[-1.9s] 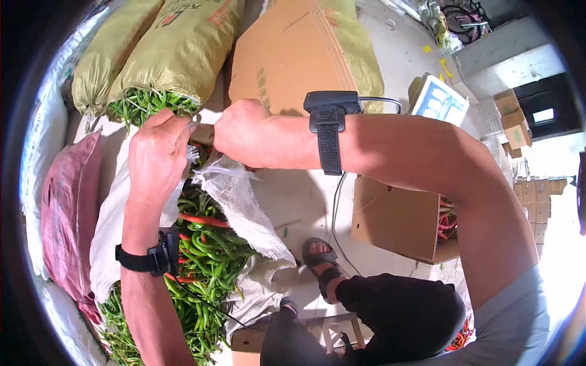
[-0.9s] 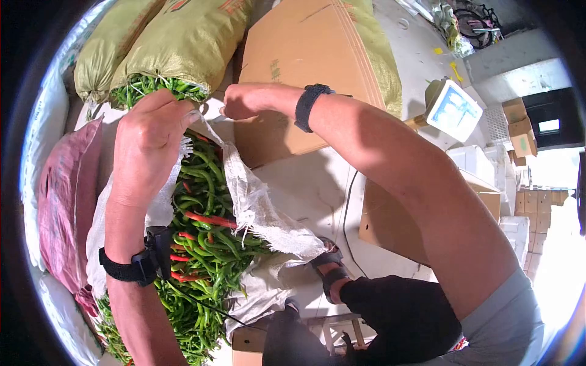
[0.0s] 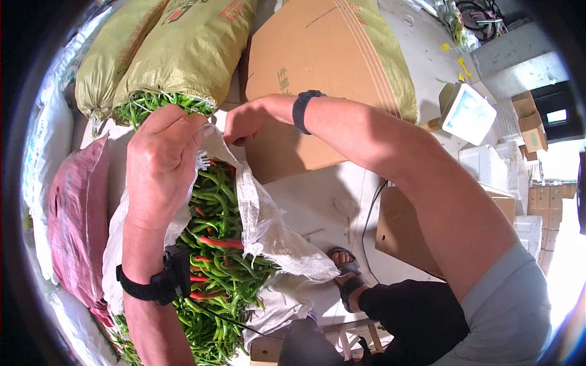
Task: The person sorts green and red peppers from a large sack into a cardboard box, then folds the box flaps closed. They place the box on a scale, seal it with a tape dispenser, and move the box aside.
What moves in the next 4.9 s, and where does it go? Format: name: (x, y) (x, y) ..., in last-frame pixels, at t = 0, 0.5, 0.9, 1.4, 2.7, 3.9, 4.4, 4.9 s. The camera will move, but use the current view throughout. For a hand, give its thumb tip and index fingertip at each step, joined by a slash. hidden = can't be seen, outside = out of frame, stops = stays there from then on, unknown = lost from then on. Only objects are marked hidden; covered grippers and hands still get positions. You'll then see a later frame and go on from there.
left hand: (199, 131)/(200, 121) (207, 132)/(207, 122) (210, 130)/(209, 121) (208, 134)/(207, 124) (126, 136)/(129, 126) (123, 223)/(119, 207) (118, 216)/(116, 211) (117, 211)/(116, 201)
right hand: (221, 150)/(239, 143) (225, 157)/(239, 139) (226, 156)/(242, 139) (254, 167)/(242, 172) (324, 182)/(325, 176) (326, 190)/(312, 170) (319, 185)/(311, 174) (307, 192)/(298, 177)

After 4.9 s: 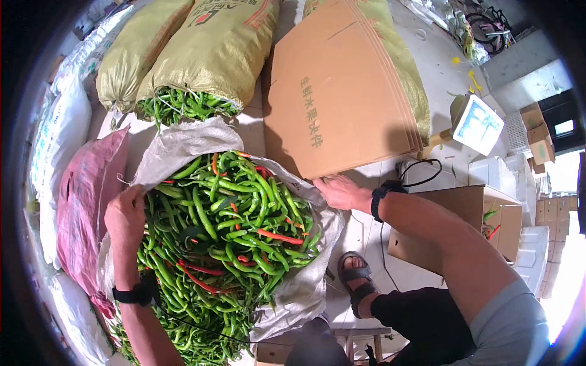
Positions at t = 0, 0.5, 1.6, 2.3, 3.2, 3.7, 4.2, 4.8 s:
white woven sack of peppers: (220, 236) (217, 232) (202, 237) stops
small knife: (312, 182) (338, 185) (363, 199) hidden hidden hidden (347, 302) (347, 302)
bunch of red and orange peppers: hidden hidden hidden hidden (201, 281) (179, 350) (196, 323) (212, 350)
long brownish-orange pepper: hidden hidden (215, 278) (215, 278) (215, 278) (216, 274) (212, 316) (198, 334)
left hand: (138, 196)/(137, 187) (124, 182)/(114, 168) (268, 347)/(269, 337) (265, 348)/(265, 343) (224, 292)/(219, 287) (194, 336)/(191, 329) (209, 313)/(207, 303) (219, 343)/(213, 337)
right hand: (325, 195)/(317, 181) (339, 197)/(343, 190) (360, 208)/(359, 196) (503, 319)/(503, 317) (355, 270)/(359, 258) (250, 271)/(253, 265) (190, 313)/(199, 293) (206, 327)/(203, 317)

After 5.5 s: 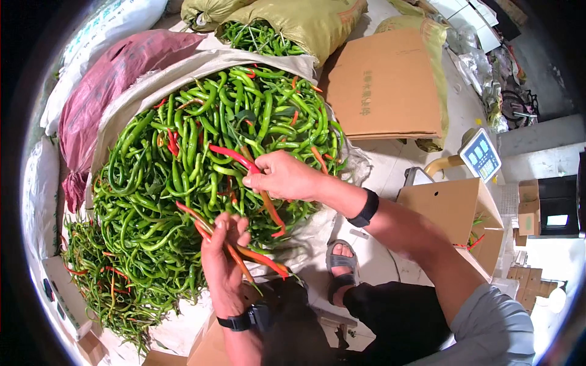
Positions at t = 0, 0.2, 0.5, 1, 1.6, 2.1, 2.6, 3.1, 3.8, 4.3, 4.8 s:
bunch of red and orange peppers: (233, 247) (221, 240) (232, 242) (225, 254) (223, 260) (219, 264) (223, 250) (220, 254) (230, 256) (218, 257) (215, 261)
long bright red pepper: (238, 158) (248, 144) (220, 200) hidden hidden hidden hidden hidden hidden hidden hidden
long yellow-orange pepper: hidden hidden hidden hidden hidden hidden hidden hidden (242, 249) (218, 251) (216, 255)
small red pepper: hidden hidden hidden hidden hidden hidden hidden hidden hidden (216, 228) (221, 247)
left hand: (219, 222)/(227, 216) (211, 214)/(216, 205) (224, 225)/(231, 214) (240, 260)/(231, 251) (231, 252)/(223, 252) (213, 251)/(215, 250) (230, 238)/(223, 234) (222, 239)/(219, 238) (246, 252)/(244, 243) (223, 256)/(221, 241) (231, 264)/(221, 245)
right hand: (246, 178)/(255, 183) (264, 165)/(273, 164) (268, 263)/(266, 252) (236, 250)/(235, 246) (264, 208)/(267, 205) (240, 192)/(242, 191) (240, 221)/(246, 217) (237, 205)/(246, 202) (270, 298)/(289, 287) (220, 238)/(231, 250) (237, 213)/(246, 210)

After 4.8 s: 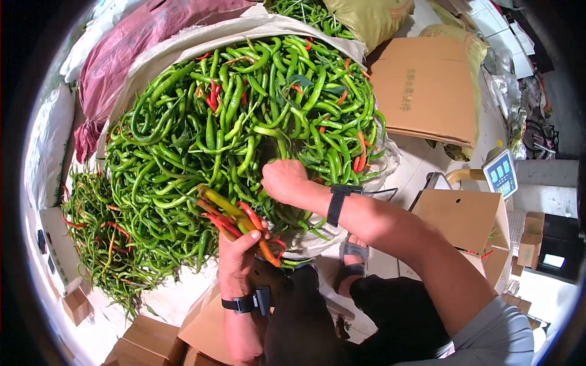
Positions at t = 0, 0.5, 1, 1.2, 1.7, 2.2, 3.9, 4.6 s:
bunch of red and orange peppers: (240, 229) (248, 224) (252, 229) (265, 234) (267, 229) (356, 248) hidden (260, 257)
long yellow-orange pepper: (242, 222) (256, 214) (282, 201) (387, 193) (464, 313) (458, 287) hidden hidden
small red pepper: (249, 214) (270, 217) (245, 209) hidden hidden hidden hidden hidden
left hand: (258, 234)/(248, 212) (269, 227)/(260, 211) (251, 224)/(250, 205) (249, 223)/(256, 216) (267, 214)/(271, 200) (359, 233)/(360, 221) unknown
right hand: (267, 182)/(276, 181) (250, 203)/(256, 201) (280, 189)/(282, 186) (395, 182)/(392, 183) (479, 316)/(475, 312) (456, 291)/(464, 283) unknown

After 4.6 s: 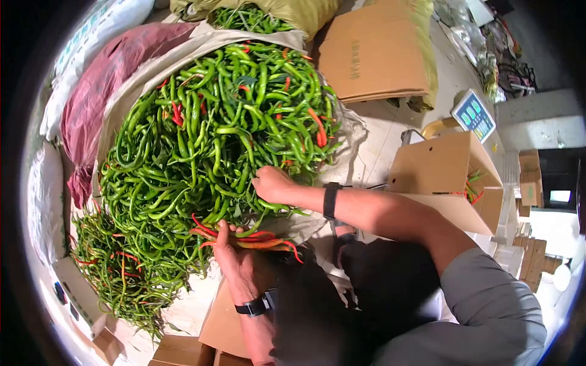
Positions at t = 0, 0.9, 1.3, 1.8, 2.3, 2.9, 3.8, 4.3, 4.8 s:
bunch of red and orange peppers: (245, 240) (250, 229) (256, 232) (249, 233) (248, 230) stops
red-tipped yellow-green pepper: hidden (261, 208) (256, 226) (247, 227) (244, 224) (242, 223) hidden hidden hidden
curved orange-red pepper: hidden hidden hidden hidden (231, 143) (257, 134) (253, 227) (253, 229) (258, 227)
left hand: (223, 223)/(225, 223) (250, 213)/(249, 213) (252, 219)/(249, 213) (242, 226)/(238, 218) (240, 223)/(235, 216) (234, 222)/(230, 215) (232, 221)/(226, 213) (235, 224)/(227, 214) (237, 221)/(234, 210)
right hand: (254, 183)/(259, 185) (283, 242)/(292, 249) (301, 241)/(306, 245) (254, 145)/(254, 143) (238, 149)/(239, 143) (251, 139)/(256, 134) (246, 167)/(244, 168) (239, 140)/(240, 141) (263, 172)/(272, 169)

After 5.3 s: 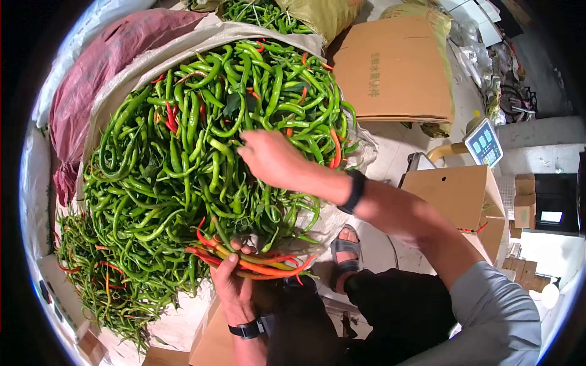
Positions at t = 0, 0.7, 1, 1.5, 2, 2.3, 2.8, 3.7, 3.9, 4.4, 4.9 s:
bunch of red and orange peppers: (251, 264) (252, 265) (253, 263) (247, 265) (244, 265) (245, 270) (249, 269) (229, 280) (237, 284) (242, 289) (522, 215)
green and orange pepper: hidden (233, 111) (220, 105) (206, 124) hidden hidden hidden hidden hidden hidden hidden
curved red and brown pepper: (188, 78) (188, 78) (188, 78) (194, 76) (211, 38) (213, 61) (224, 35) (211, 280) hidden hidden hidden
hooked green pepper: hidden hidden hidden hidden (196, 41) (195, 55) (190, 38) (204, 24) (204, 24) (204, 24) hidden
left hand: (236, 258)/(223, 236) (235, 260)/(227, 245) (238, 260)/(230, 244) (232, 260)/(225, 247) (230, 261)/(222, 247) (225, 269)/(220, 255) (232, 267)/(225, 252) (211, 280)/(214, 259) (211, 278)/(221, 262) (224, 302)/(215, 262) outside/(407, 329)
right hand: (241, 161)/(253, 161) (254, 141)/(266, 142) (230, 127)/(234, 138) (210, 90)/(219, 97) (205, 57)/(224, 60) (219, 72)/(227, 68) (220, 51)/(227, 47) (241, 294)/(228, 260) (253, 299)/(233, 266) (260, 299)/(233, 266) (504, 262)/(506, 211)

